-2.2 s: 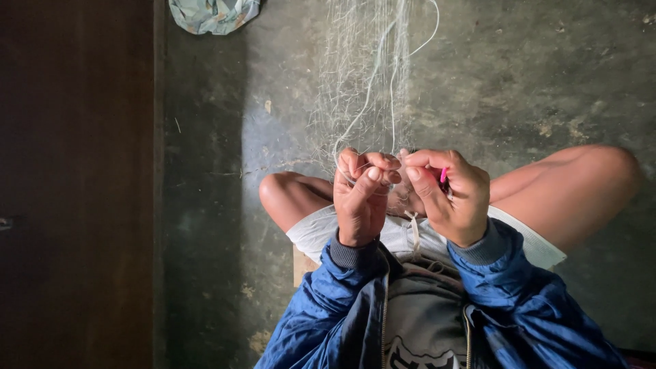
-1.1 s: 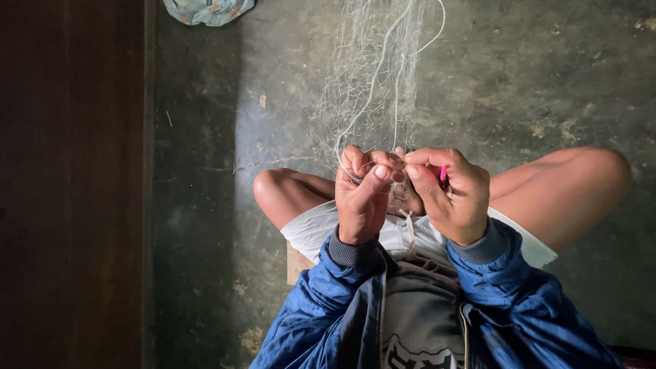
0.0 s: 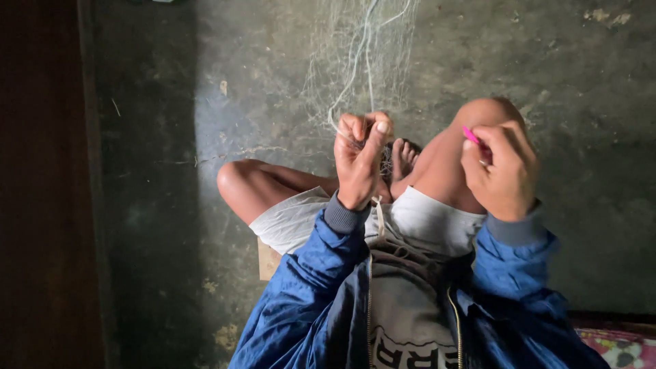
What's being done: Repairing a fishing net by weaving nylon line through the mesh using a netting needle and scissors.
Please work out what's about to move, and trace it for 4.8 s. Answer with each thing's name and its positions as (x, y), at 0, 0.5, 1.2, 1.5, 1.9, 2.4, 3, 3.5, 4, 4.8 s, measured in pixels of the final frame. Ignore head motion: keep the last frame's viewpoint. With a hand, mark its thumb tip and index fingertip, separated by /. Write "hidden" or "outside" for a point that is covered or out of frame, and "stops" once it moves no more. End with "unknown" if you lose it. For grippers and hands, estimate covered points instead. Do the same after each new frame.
pink netting needle: (475, 139) (453, 137) (464, 120) (493, 129) (402, 164) (364, 181) (392, 223) (395, 177) (386, 176) (373, 178)
pink and purple scissors: (498, 166) (515, 160) (480, 164) stops
nylon fishing net with white cord: (360, 62) (368, 57) (360, 57) (362, 61) (347, 83) (344, 91) (332, 92) (343, 89) (346, 89) (353, 89)
left hand: (381, 125)/(358, 139) (389, 115)/(367, 129) (382, 113)/(362, 126) (374, 132)/(354, 143) (361, 171)/(337, 182) (365, 183)/(339, 191) (352, 173)/(330, 182) (360, 172)/(336, 181) (359, 171)/(334, 179) (368, 175)/(345, 183)
right hand: (474, 140)/(474, 136) (450, 137)/(450, 136) (467, 120)/(461, 116) (495, 129)/(494, 123) (396, 169)/(380, 155) (367, 196)/(363, 171) (386, 225)/(379, 209) (393, 180)/(392, 161) (387, 177)/(384, 158) (373, 184)/(377, 159)

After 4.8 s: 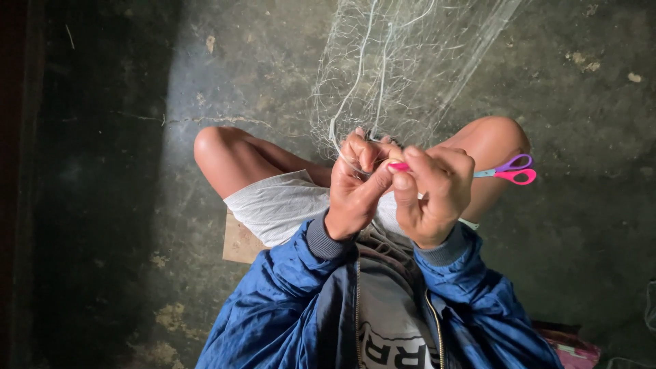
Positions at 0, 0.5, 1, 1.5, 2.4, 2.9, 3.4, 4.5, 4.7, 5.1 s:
pink netting needle: (402, 167) (492, 259) (428, 199) (427, 218) (407, 227) (399, 237) (406, 207) (394, 153) (393, 163) (389, 173)
nylon fishing net with white cord: (396, 68) (386, 72) (385, 71) (384, 71) (385, 70) (384, 72) (361, 65) (363, 70) (367, 70) (382, 71)
left hand: (391, 164)/(363, 168) (389, 159)/(357, 166) (386, 159)/(358, 166) (386, 157)/(358, 165) (382, 161)/(356, 170) (381, 171)/(356, 184) (361, 151)/(337, 160) (362, 145)/(345, 156) (364, 143)/(349, 154) (378, 161)/(358, 161)
right hand: (401, 173)/(410, 147) (500, 269)/(496, 256) (408, 174)/(407, 165) (405, 187)/(399, 180) (388, 198)/(379, 193) (387, 208)/(374, 210) (391, 196)/(386, 180) (398, 150)/(396, 143) (393, 161)/(395, 151) (377, 180)/(374, 170)

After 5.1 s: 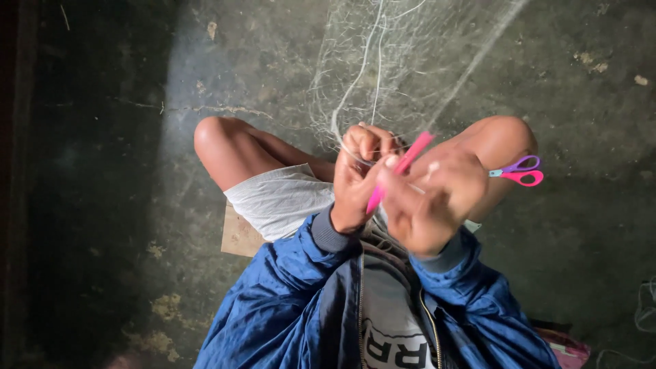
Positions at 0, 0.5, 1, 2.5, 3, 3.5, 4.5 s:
pink netting needle: (399, 170) (351, 224) (352, 227) (386, 155) (409, 266) (419, 170) (452, 172)
nylon fishing net with white cord: (395, 64) (378, 64) (377, 65) (391, 66) (380, 69) stops
left hand: (386, 157)/(365, 157) (385, 157)/(353, 146) (394, 152)/(351, 145) (394, 157)/(366, 154) (373, 158)/(356, 151) (386, 157)/(356, 153) (401, 158)/(359, 154)
right hand: (386, 177)/(384, 167) (347, 235)/(335, 234) (350, 229)/(339, 225) (399, 161)/(394, 142) (408, 259)/(403, 264) (410, 159)/(407, 153) (434, 163)/(427, 162)

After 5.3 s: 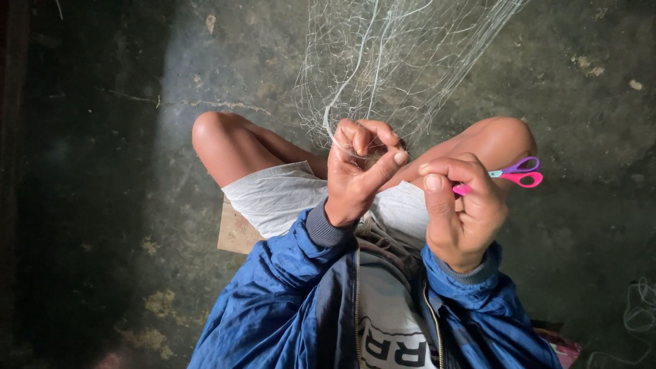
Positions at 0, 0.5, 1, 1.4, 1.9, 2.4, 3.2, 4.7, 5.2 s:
pink netting needle: (461, 190) (436, 203) (384, 156) (379, 156) (377, 154) (377, 157) (376, 170) (370, 168) (371, 164)
pink and purple scissors: (505, 173) (505, 173) (505, 173) (505, 173) (503, 178) (461, 176) (426, 159) (429, 153) (510, 167)
nylon fishing net with white cord: (390, 64) (390, 62) (385, 59) (375, 56) (375, 59) (383, 61) (400, 68) (394, 70) (391, 67)
left hand: (404, 156)/(362, 152) (402, 150)/(362, 149) (391, 159)/(364, 146) (378, 135)/(357, 135) (374, 127)/(358, 131) (378, 128)/(362, 134) (387, 144)/(368, 148) (386, 141)/(366, 144) (382, 134)/(365, 138)
right hand: (429, 170)/(420, 169) (404, 174)/(395, 172) (406, 163)/(406, 163) (421, 187)/(434, 166) (489, 182)/(487, 167) (458, 180)/(451, 159) (413, 167)/(430, 157) (408, 160)/(410, 144) (416, 165)/(419, 153)

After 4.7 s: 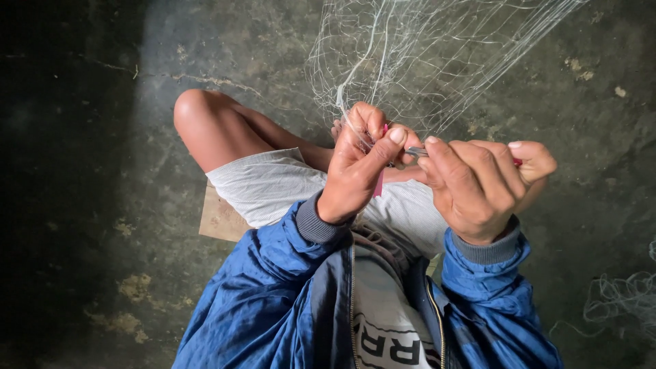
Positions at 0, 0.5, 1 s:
pink netting needle: (380, 164) (381, 160) (346, 134)
pink and purple scissors: (456, 156) (516, 170) (544, 176)
nylon fishing net with white cord: (415, 59) (412, 56) (353, 42)
left hand: (399, 136)/(377, 138) (396, 129)/(375, 132) (345, 95)/(329, 104)
right hand: (426, 160)/(428, 142) (434, 166)/(434, 152) (540, 182)/(548, 179)

